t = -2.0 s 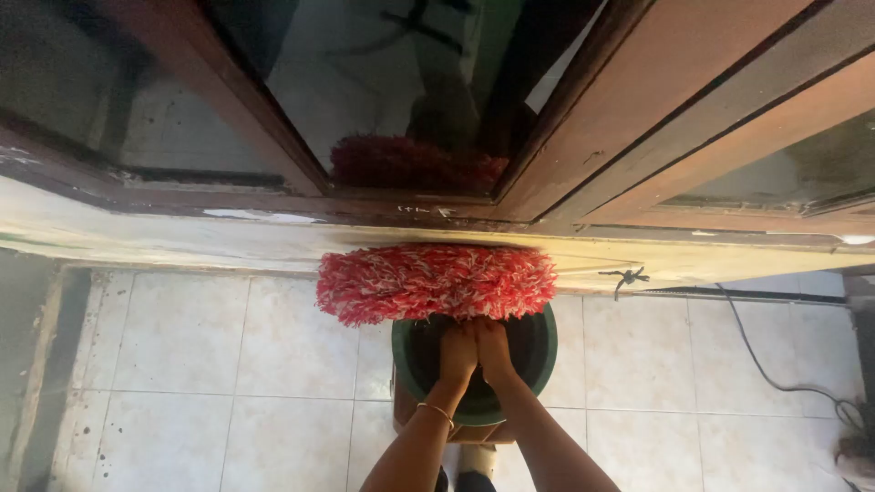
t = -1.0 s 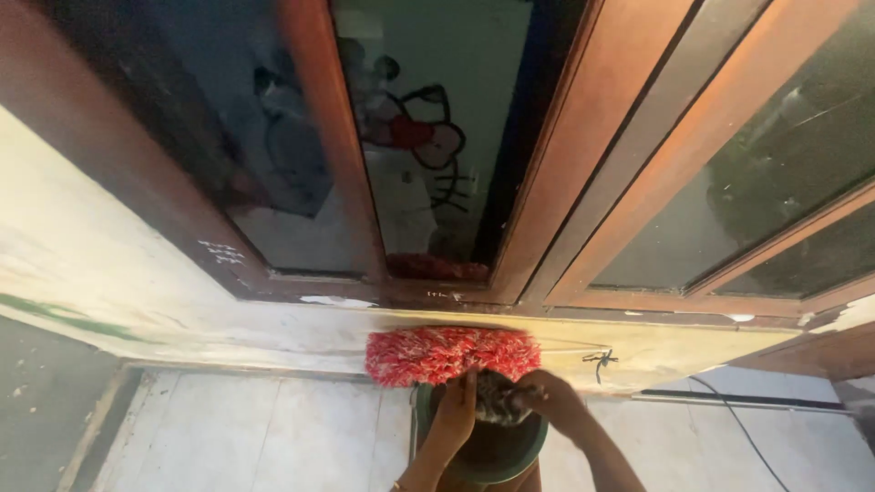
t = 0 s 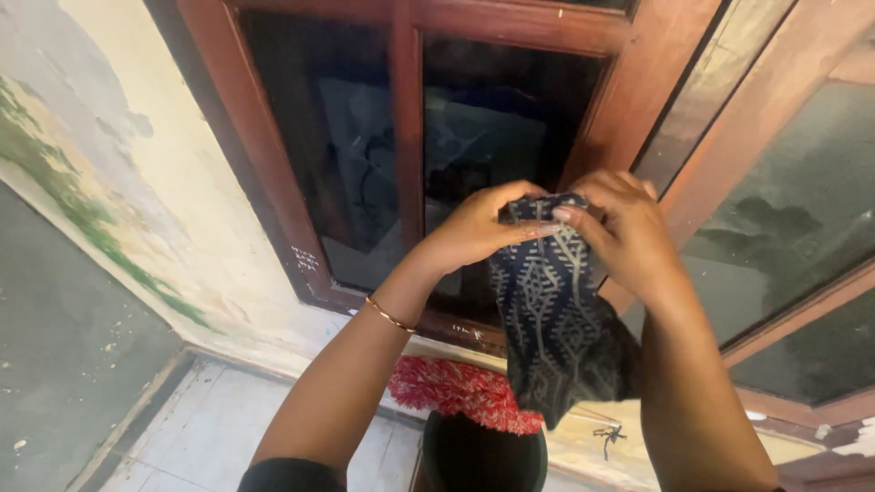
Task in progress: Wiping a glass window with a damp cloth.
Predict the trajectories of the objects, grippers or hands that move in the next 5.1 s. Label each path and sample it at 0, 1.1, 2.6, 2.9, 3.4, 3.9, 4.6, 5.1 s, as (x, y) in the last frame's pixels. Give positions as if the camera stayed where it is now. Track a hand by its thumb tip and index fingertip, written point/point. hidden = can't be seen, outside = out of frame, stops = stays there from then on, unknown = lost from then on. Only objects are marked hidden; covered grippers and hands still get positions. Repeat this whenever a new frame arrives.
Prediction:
navy and white patterned cloth: (558, 312) (499, 143) (530, 155) (468, 89) (502, 97) (523, 130) (484, 138) (451, 127)
left hand: (549, 220)/(549, 186) (406, 139)/(388, 111) (432, 161)/(410, 132) (424, 165)/(410, 135) (430, 163)/(408, 136) (427, 163)/(406, 135) (420, 168)/(406, 140) (418, 169)/(406, 141)
right hand: (561, 216)/(564, 196) (477, 134)/(485, 85) (513, 135)/(555, 93) (447, 77)/(446, 17) (468, 87)/(474, 33) (483, 122)/(501, 69) (439, 138)/(445, 95) (432, 123)/(424, 70)

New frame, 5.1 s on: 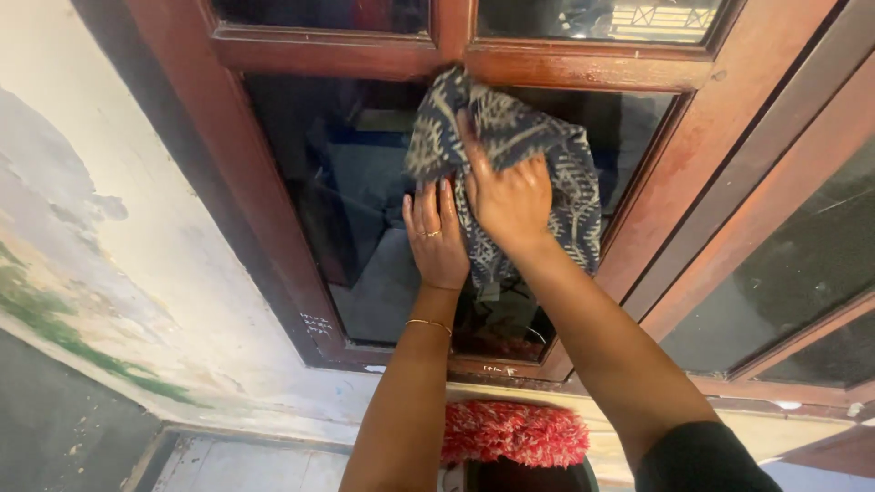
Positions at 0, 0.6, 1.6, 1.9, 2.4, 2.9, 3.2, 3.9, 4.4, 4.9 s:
navy and white patterned cloth: (506, 167) (579, 164) (592, 139) (536, 165) (520, 179) (540, 162) (546, 150) (548, 164) (559, 165) (583, 156)
left hand: (452, 207)/(442, 179) (460, 210)/(442, 181) (460, 217)/(443, 189) (455, 214)/(445, 193) (460, 219)/(446, 198) (543, 171)/(526, 119) (529, 157)/(518, 108) (527, 162)/(498, 128) (532, 161)/(505, 131) (563, 160)/(543, 123)
right hand: (480, 161)/(478, 105) (525, 143)/(560, 84) (533, 121)/(567, 89) (486, 179)/(471, 126) (491, 208)/(505, 179) (564, 192)/(570, 147) (542, 168)/(591, 128) (546, 175)/(558, 134) (552, 174)/(564, 132) (580, 162)/(598, 122)

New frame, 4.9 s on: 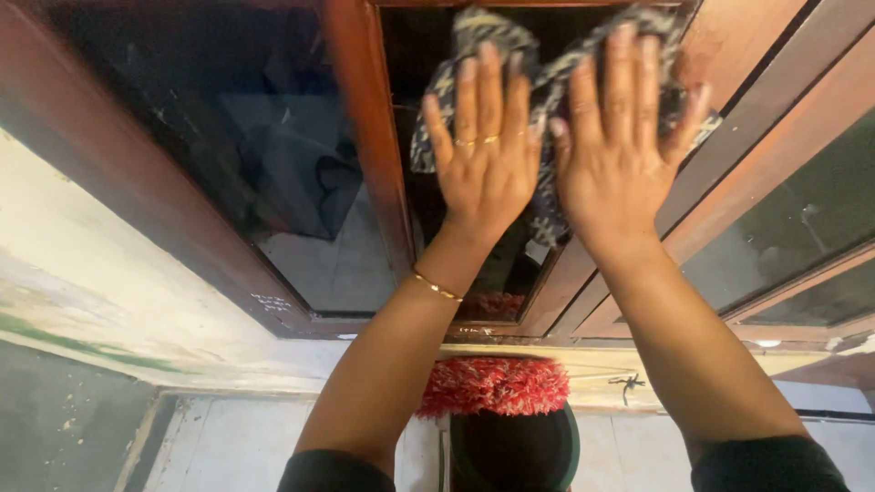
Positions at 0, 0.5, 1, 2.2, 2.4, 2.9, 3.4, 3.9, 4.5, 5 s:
navy and white patterned cloth: (554, 109) (573, 80) (504, 66) (341, 79) (274, 90) (234, 97) (263, 99) (365, 125) (475, 141) (503, 110)
left hand: (526, 117)/(493, 63) (547, 93)/(535, 19) (479, 70)/outside (299, 45)/outside (204, 41)/outside (133, 37)/outside (207, 62)/(99, 32) (355, 149)/(288, 77) (454, 155)/(431, 106) (488, 118)/(456, 62)
right hand: (550, 117)/(575, 54) (580, 103)/(640, 34) (495, 67)/outside (355, 58)/outside (281, 50)/outside (236, 60)/outside (269, 76)/(207, 5) (388, 150)/(367, 93) (499, 148)/(523, 103) (527, 137)/(560, 61)

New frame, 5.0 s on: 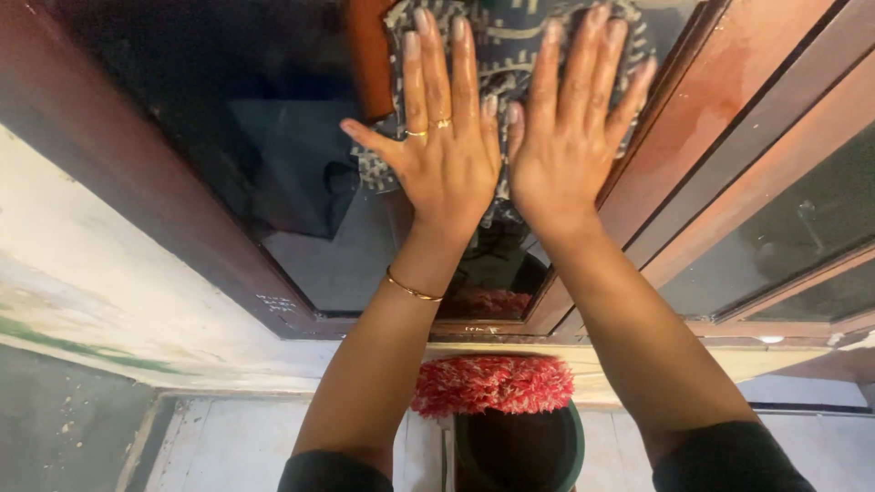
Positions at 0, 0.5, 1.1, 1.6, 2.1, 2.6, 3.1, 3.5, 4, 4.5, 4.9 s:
navy and white patterned cloth: (506, 89) (512, 94) (496, 119) (493, 113) (496, 85) (508, 74) (502, 78) (494, 76) (462, 88) (431, 101) (352, 72)
left hand: (491, 96)/(458, 38) (493, 97)/(466, 35) (477, 131)/(444, 78) (473, 127)/(444, 73) (480, 101)/(452, 38) (484, 94)/(464, 28) (488, 94)/(464, 29) (479, 93)/(452, 29) (447, 103)/(410, 50) (410, 110)/(357, 56) (309, 39)/outside
right hand: (529, 117)/(564, 37) (536, 111)/(571, 38) (504, 134)/(509, 68) (499, 127)/(505, 58) (509, 109)/(533, 37) (542, 85)/(583, 17) (547, 91)/(575, 15) (527, 81)/(568, 8) (500, 97)/(499, 7) (445, 103)/(436, 31) (359, 51)/outside

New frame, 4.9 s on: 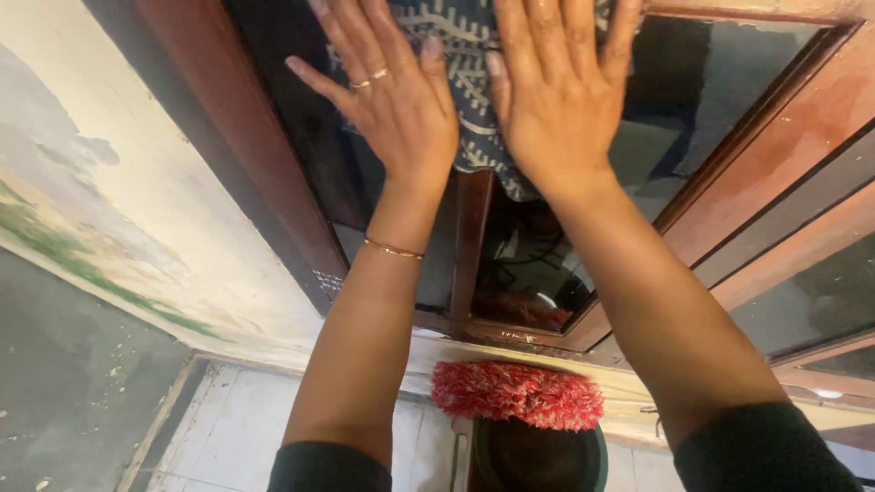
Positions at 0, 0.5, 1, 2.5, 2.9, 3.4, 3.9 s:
navy and white patterned cloth: (476, 75) (447, 64) (447, 64) (521, 142) (528, 132) (571, 129) (634, 123)
left hand: (439, 40)/outside (416, 26)/outside (413, 31)/outside (497, 155)/(476, 135) (526, 156)/(506, 119) (575, 148)/(540, 102) (625, 141)/(615, 97)
right hand: (492, 57)/outside (467, 61)/outside (481, 64)/outside (537, 127)/(559, 74) (549, 141)/(558, 77) (589, 135)/(613, 76) (653, 133)/(690, 76)

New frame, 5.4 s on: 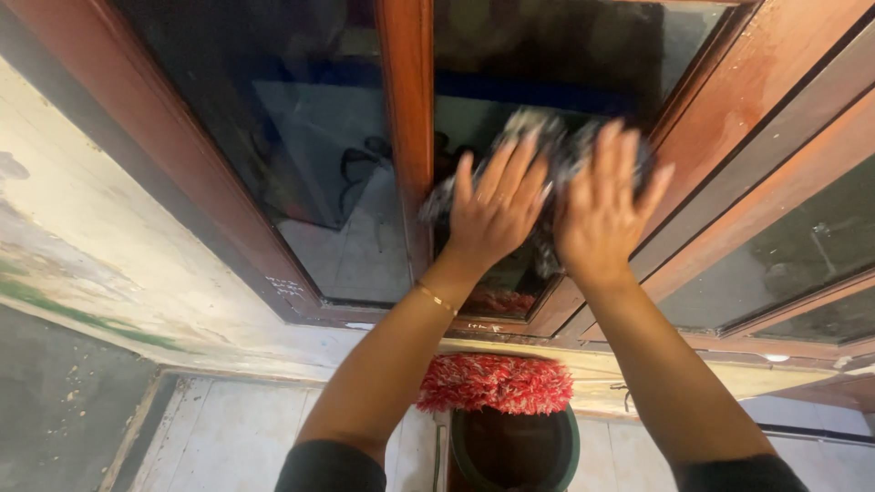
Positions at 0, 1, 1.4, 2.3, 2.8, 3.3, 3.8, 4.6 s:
navy and white patterned cloth: (550, 171) (450, 92) (373, 62) (427, 49) (389, 44) (523, 62) (527, 68) (379, 91)
left hand: (542, 189)/(540, 155) (423, 107)/(414, 57) (355, 51)/outside (427, 43)/outside (354, 25)/outside (511, 45)/outside (513, 57)/outside (365, 90)/(302, 43)
right hand: (574, 178)/(583, 158) (457, 84)/(467, 44) (406, 44)/outside (435, 7)/outside (391, 39)/outside (554, 37)/outside (530, 63)/outside (372, 89)/(353, 14)

